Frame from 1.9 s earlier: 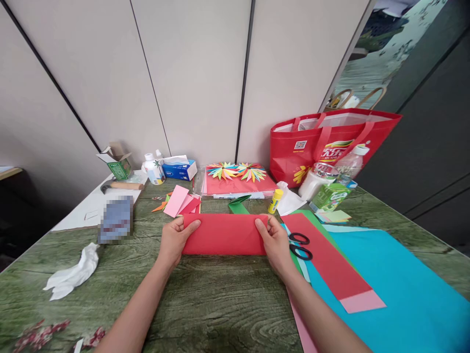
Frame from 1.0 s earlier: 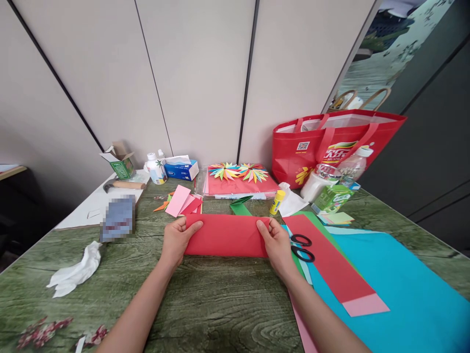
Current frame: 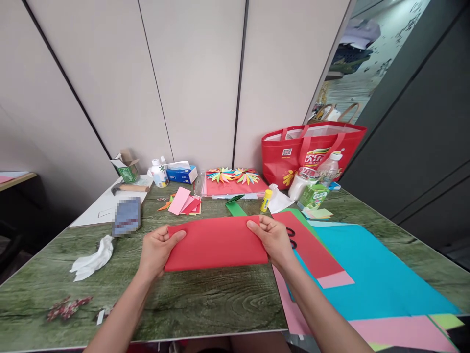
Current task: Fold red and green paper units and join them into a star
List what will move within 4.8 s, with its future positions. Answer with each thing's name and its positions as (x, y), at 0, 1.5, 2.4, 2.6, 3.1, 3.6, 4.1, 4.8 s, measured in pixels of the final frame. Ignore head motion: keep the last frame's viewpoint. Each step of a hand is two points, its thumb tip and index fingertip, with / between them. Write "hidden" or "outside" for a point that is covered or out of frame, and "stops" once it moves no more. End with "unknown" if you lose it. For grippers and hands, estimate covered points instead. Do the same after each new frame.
red paper sheet: (217, 243) (220, 259) (232, 262) (224, 258) (217, 262) (216, 263) stops
left hand: (187, 233)/(183, 233) (188, 250)/(186, 244) (200, 246)/(199, 240) (199, 246)/(197, 247) (190, 251)/(189, 245) (206, 258)/(214, 260) (224, 292)/(215, 267) (223, 294)/(218, 261)
right hand: (251, 223)/(247, 223) (256, 234)/(253, 234) (265, 236)/(264, 236) (251, 236)/(252, 242) (243, 246)/(241, 241) (228, 252)/(225, 249) (222, 280)/(223, 283) (253, 289)/(247, 295)

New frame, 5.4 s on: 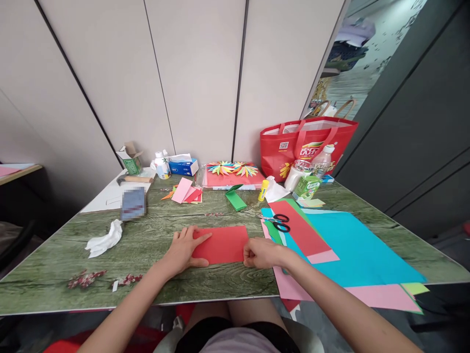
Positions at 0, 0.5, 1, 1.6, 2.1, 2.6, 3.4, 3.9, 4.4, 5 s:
red paper sheet: (217, 245) (215, 246) (220, 238) (218, 215) (214, 229) (212, 216) (216, 221) stops
left hand: (208, 263)/(212, 235) (183, 263)/(187, 228) (194, 259)/(205, 215) (195, 214)/(200, 214) (188, 255)/(199, 248) (189, 227)/(198, 211) (204, 252)/(221, 241) (203, 258)/(220, 245) (200, 259)/(218, 244) (198, 258)/(218, 243)
right hand: (250, 264)/(250, 268) (249, 264)/(250, 266) (245, 256)/(236, 218) (244, 216)/(237, 206) (241, 262)/(230, 248) unknown

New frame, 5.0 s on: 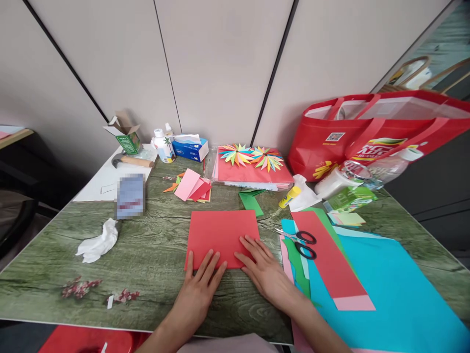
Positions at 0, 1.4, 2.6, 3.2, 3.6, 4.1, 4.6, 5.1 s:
left hand: (203, 282)/(227, 264) (202, 280)/(226, 261) (203, 280)/(227, 263) (204, 278)/(227, 262) (202, 281)/(226, 263) (214, 284)/(226, 263) (215, 285)/(227, 263) (205, 281)/(223, 264)
right hand: (245, 266)/(236, 257) (251, 279)/(238, 262) (251, 280)/(235, 264) (250, 280)/(236, 263) (247, 280)/(236, 265) (236, 261)/(232, 264) (274, 260)/(272, 262) (229, 263)/(230, 267)

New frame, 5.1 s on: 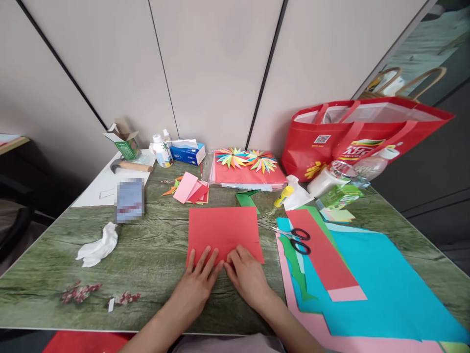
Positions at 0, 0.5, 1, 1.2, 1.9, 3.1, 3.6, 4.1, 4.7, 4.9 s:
red paper sheet: (224, 235) (223, 236) (224, 238) (224, 241) (222, 247) (225, 238) (224, 237) (224, 242) stops
left hand: (205, 281)/(222, 264) (166, 275)/(190, 263) (165, 276)/(187, 262) (164, 265)/(184, 245) (195, 241)/(192, 234) (211, 261)/(227, 251) (206, 257)/(225, 247) (206, 267)/(227, 252) stops
right hand: (228, 263)/(229, 266) (229, 264)/(229, 267) (231, 220)/(226, 220) (239, 219)/(228, 224) (235, 283)/(227, 269) (234, 243)/(237, 243) (236, 252)/(234, 241) (234, 267)/(233, 249) stops

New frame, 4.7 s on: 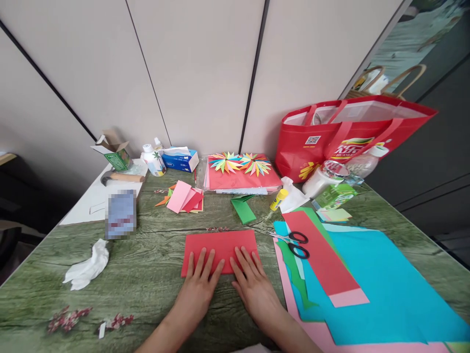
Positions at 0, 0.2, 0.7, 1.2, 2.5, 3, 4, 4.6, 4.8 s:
left hand: (202, 281)/(223, 262) (202, 281)/(223, 263) (204, 281)/(223, 263) (200, 281)/(222, 264) (206, 278)/(223, 263) (222, 303)/(223, 264) (217, 317)/(230, 271) stops
right hand: (232, 280)/(229, 259) (231, 280)/(229, 262) (232, 280)/(229, 263) (232, 279)/(229, 263) (239, 273)/(230, 263) (236, 276)/(229, 264) (237, 268)/(235, 270) (271, 269)/(267, 270) (251, 265)/(237, 260)

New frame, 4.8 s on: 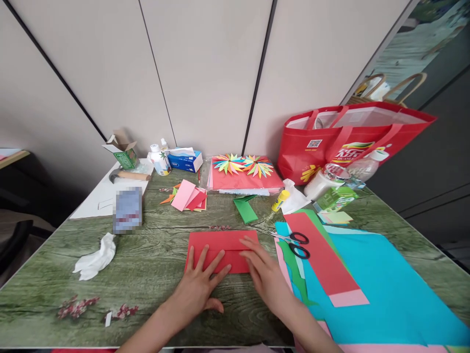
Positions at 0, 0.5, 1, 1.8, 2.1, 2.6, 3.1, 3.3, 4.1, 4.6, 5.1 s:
red paper sheet: (224, 252) (223, 252) (223, 252) (224, 253) (224, 254) (222, 263) (222, 261) (225, 261) (222, 245) (220, 249) (229, 256)
left hand: (221, 311)/(232, 267) (224, 327)/(228, 275) (221, 332)/(227, 272) (192, 309)/(194, 270) (202, 268)/(203, 271) (202, 271)/(209, 264) (224, 282)/(226, 249) (221, 274)/(227, 248) (223, 242)/(225, 232) (206, 212)/(214, 215) (229, 233)/(228, 229)
right hand: (253, 261)/(239, 256) (229, 257)/(221, 243) (228, 257)/(220, 244) (228, 257)/(223, 249) (225, 259)/(229, 244) (233, 265)/(221, 255) (221, 292)/(218, 262) (234, 297)/(232, 259) (225, 258)/(219, 253) (221, 270)/(216, 267) (223, 241)/(215, 257)

